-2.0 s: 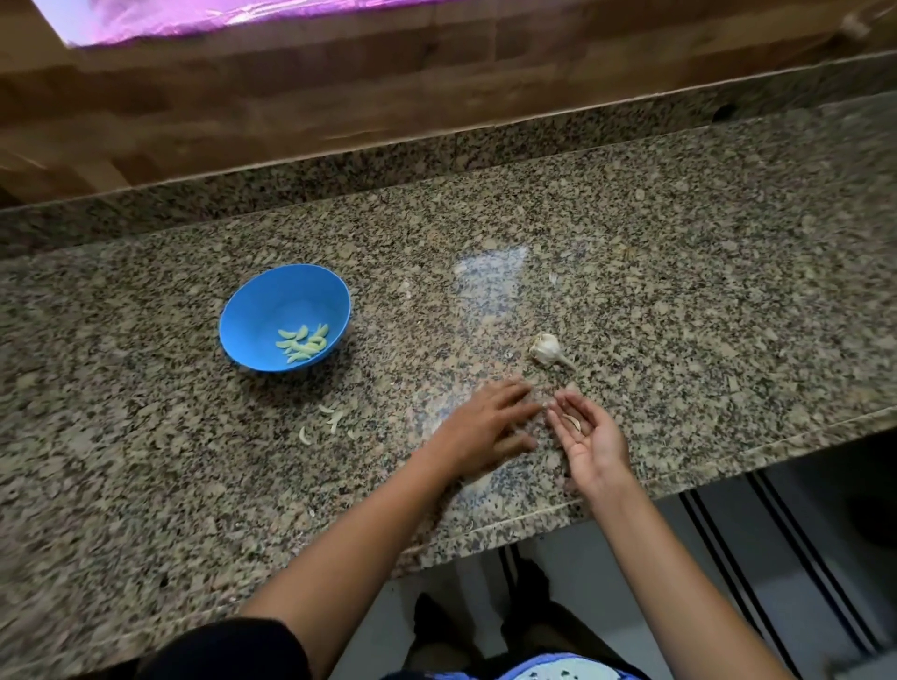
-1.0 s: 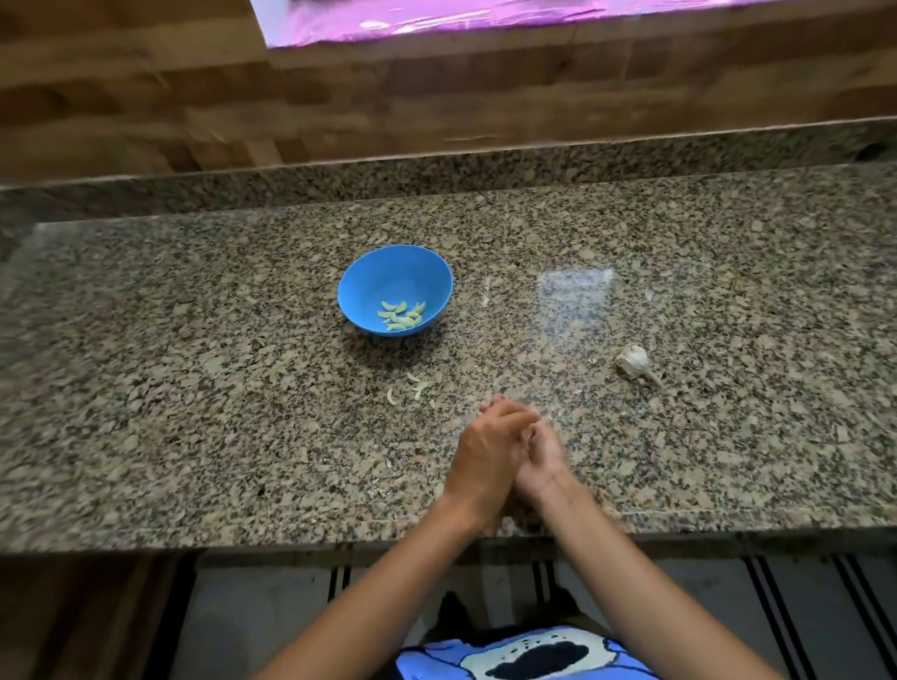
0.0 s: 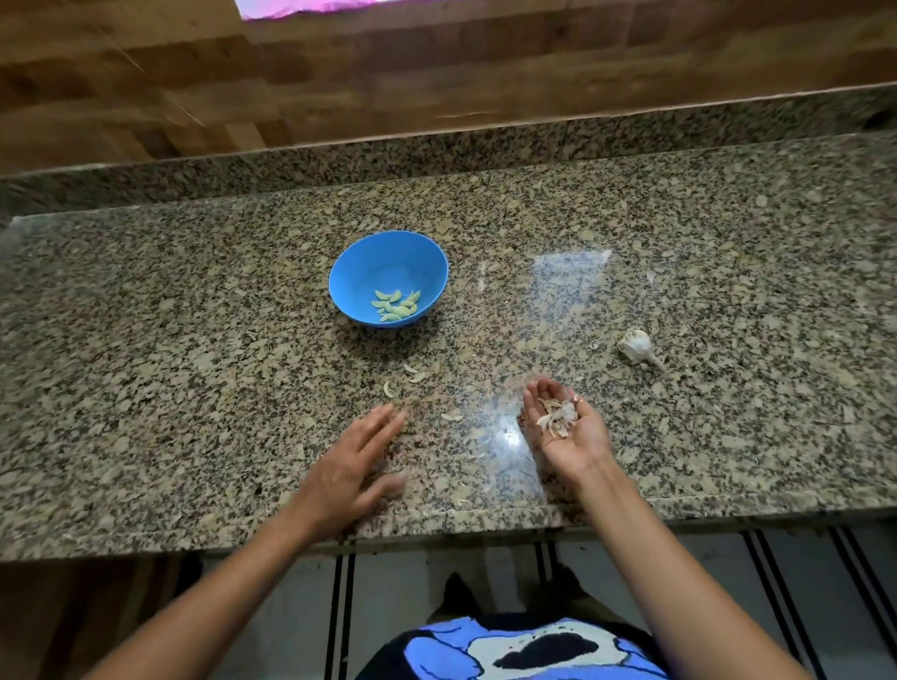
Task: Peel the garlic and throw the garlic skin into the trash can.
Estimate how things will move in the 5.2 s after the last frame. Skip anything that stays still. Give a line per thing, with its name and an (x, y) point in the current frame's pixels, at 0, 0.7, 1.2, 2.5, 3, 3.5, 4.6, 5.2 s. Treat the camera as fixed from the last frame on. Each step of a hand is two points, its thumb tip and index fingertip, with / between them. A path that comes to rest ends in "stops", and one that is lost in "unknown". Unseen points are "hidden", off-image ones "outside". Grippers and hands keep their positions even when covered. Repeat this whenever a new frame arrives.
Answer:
handful of papery garlic skins: (558, 416) (631, 437) (500, 436) outside outside hidden hidden hidden
left hand: (407, 470)/(404, 409) (555, 502)/(583, 484) (368, 499)/(384, 489) outside outside outside (420, 385)/(371, 369) (415, 395)/(427, 386)
right hand: (560, 386)/(546, 376) (640, 407)/(629, 394) (505, 401)/(488, 399) outside outside outside (527, 399)/(514, 395) (503, 358)/(489, 361)

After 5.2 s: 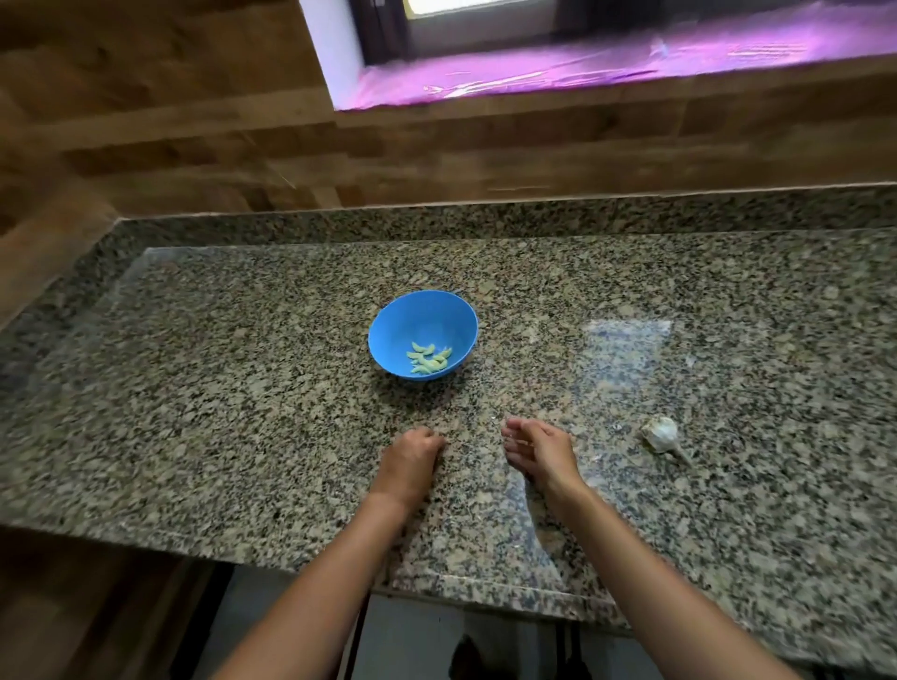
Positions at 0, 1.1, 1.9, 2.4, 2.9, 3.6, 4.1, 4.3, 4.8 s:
garlic bulb with stem: (662, 433) (587, 424) (518, 429) (530, 449) (556, 433) (544, 428) (585, 430) (601, 431) (641, 433)
left hand: (431, 447)/(444, 440) (573, 428)/(572, 400) (512, 425)/(530, 432) (527, 430)/(536, 427) (556, 426)/(558, 410) (537, 415)/(541, 414) (510, 418)/(512, 406) (507, 434)/(515, 427) (497, 426)/(499, 428)
right hand: (519, 424)/(504, 426) (591, 407)/(591, 400) (543, 429)/(531, 419) (533, 434)/(532, 420) (566, 417)/(546, 404) (546, 417)/(542, 406) (608, 419)/(617, 388) (629, 452)/(621, 400) (533, 450)/(549, 414)

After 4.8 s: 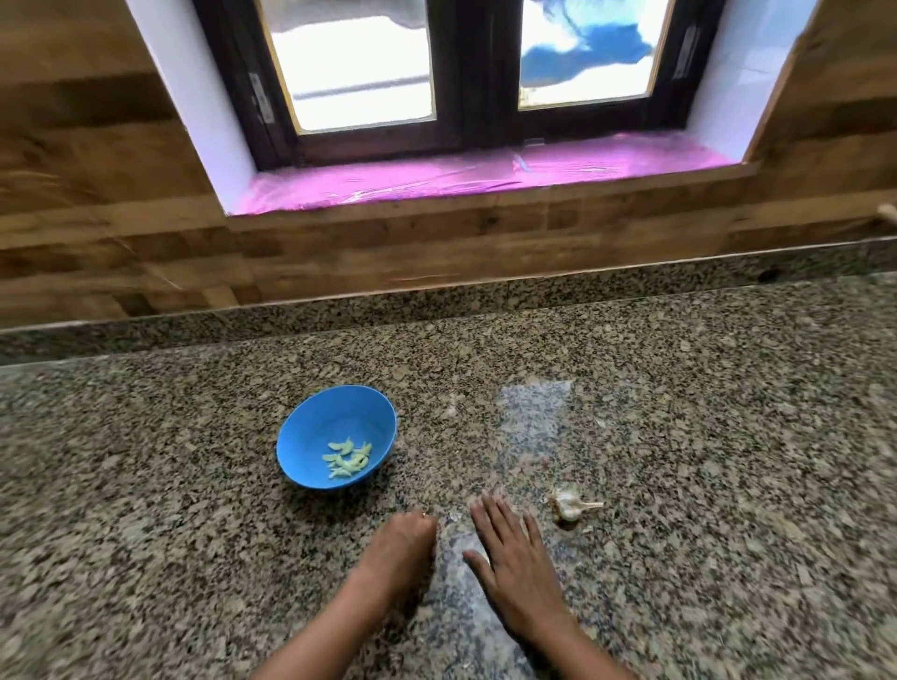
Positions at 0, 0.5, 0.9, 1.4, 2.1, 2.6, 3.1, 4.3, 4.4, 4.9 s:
pale garlic clove: (446, 518) (451, 525) (450, 524) (466, 520) (468, 527) (462, 529) (461, 529) (473, 527) (471, 520) (448, 516)
left hand: (429, 524)/(431, 525) (449, 527)/(447, 531) (451, 526)/(447, 529) (462, 523)/(467, 520) (463, 520)/(461, 547) (443, 523)/(449, 539) (456, 526)/(459, 549) (463, 530)/(469, 523) (461, 526)/(466, 519) (443, 515)/(449, 504)
right hand: (469, 543)/(480, 499) (461, 552)/(476, 493) (461, 552)/(476, 496) (465, 526)/(452, 529) (471, 528)/(474, 553) (467, 532)/(460, 544) (467, 529)/(457, 553) (481, 523)/(474, 527) (479, 521)/(472, 521) (486, 522)/(482, 521)

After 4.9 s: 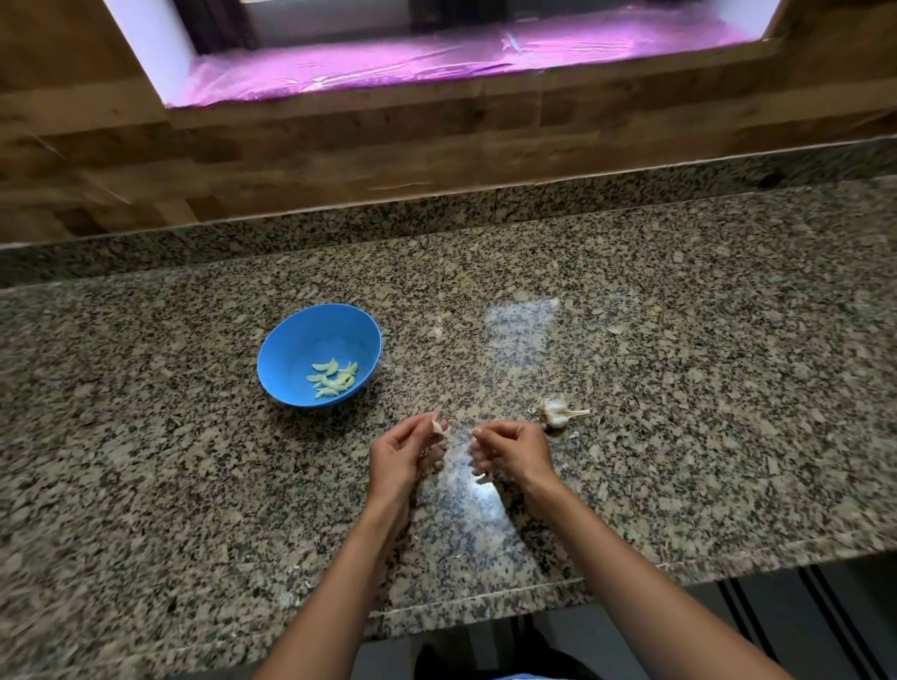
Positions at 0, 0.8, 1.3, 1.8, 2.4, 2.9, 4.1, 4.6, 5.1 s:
pale garlic clove: (437, 428) (455, 454) stops
left hand: (433, 427)/(438, 417) (451, 449)/(451, 449) (450, 442)/(452, 462) (452, 450)/(455, 438) (458, 459)/(456, 449) (457, 457)/(455, 448) (449, 459)/(454, 448) (451, 462)/(449, 446) (459, 460)/(455, 441)
right hand: (475, 432)/(472, 431) (455, 461)/(451, 474) (463, 447)/(460, 458) (462, 451)/(458, 468) (461, 456)/(457, 442) (458, 455)/(456, 447) stops

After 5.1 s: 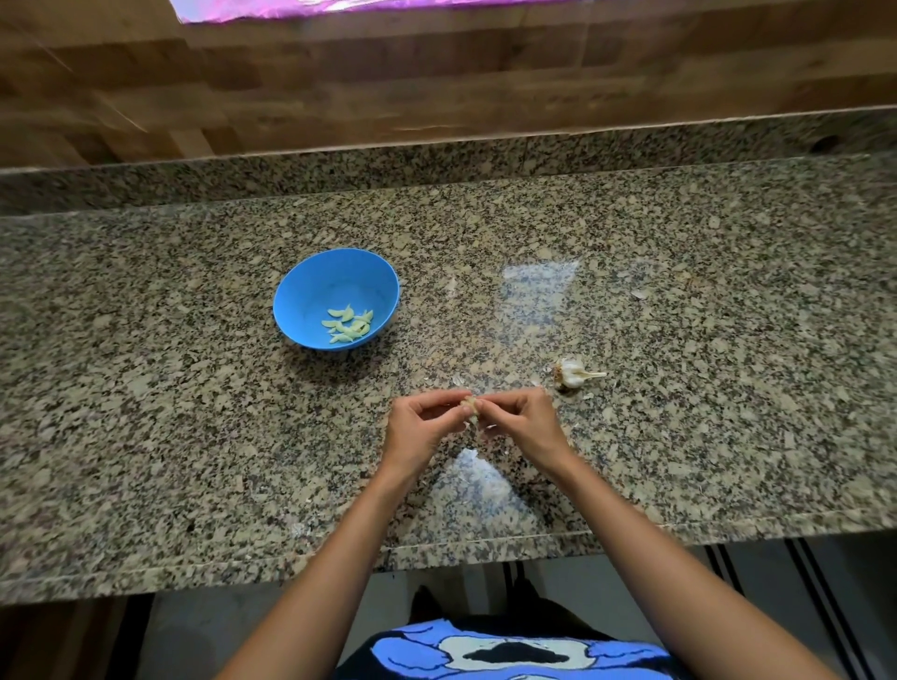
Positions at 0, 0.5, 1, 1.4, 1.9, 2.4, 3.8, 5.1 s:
pale garlic clove: (471, 405) (462, 403) (464, 409) (457, 402) (460, 404) (461, 408) (357, 420) (357, 420)
left hand: (472, 412)/(469, 393) (462, 412)/(459, 395) (458, 412)/(455, 394) (455, 412)/(449, 389) (460, 412)/(454, 392) (462, 417)/(456, 396) (465, 427)/(464, 411) (460, 423)/(471, 418)
right hand: (471, 404)/(464, 401) (467, 409)/(460, 403) (469, 411)/(464, 403) (487, 401)/(478, 381) (467, 413)/(465, 401) (460, 411)/(462, 412) (467, 414)/(464, 409) (470, 418)/(459, 418)

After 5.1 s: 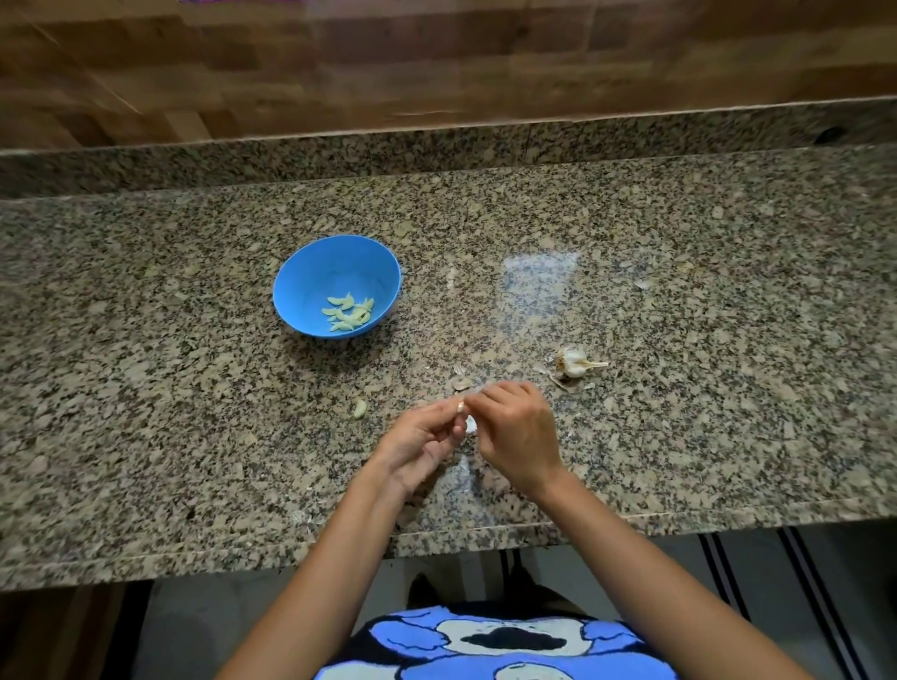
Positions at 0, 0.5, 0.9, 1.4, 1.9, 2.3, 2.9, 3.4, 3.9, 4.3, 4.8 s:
small garlic clove: (461, 407) (457, 402) (471, 403) (471, 397) (467, 396) (373, 388) (360, 406) (360, 406) (360, 406) hidden hidden
thin scraps of garlic skin: hidden hidden hidden hidden hidden (463, 386) hidden hidden (360, 484) outside outside
left hand: (463, 411)/(474, 406) (457, 399)/(462, 396) (469, 407)/(473, 394) (473, 406)/(476, 406) (462, 399)/(455, 389) (378, 397)/(376, 385) (509, 390)/(501, 356) (423, 486)/(453, 460) (364, 496)/(370, 481) outside outside
right hand: (473, 406)/(462, 406) (462, 408)/(454, 413) (474, 414)/(460, 415) (482, 401)/(476, 397) (477, 394)/(469, 405) (498, 396)/(491, 404) (550, 402)/(541, 418) (521, 433)/(523, 427) (443, 498)/(436, 488) outside outside

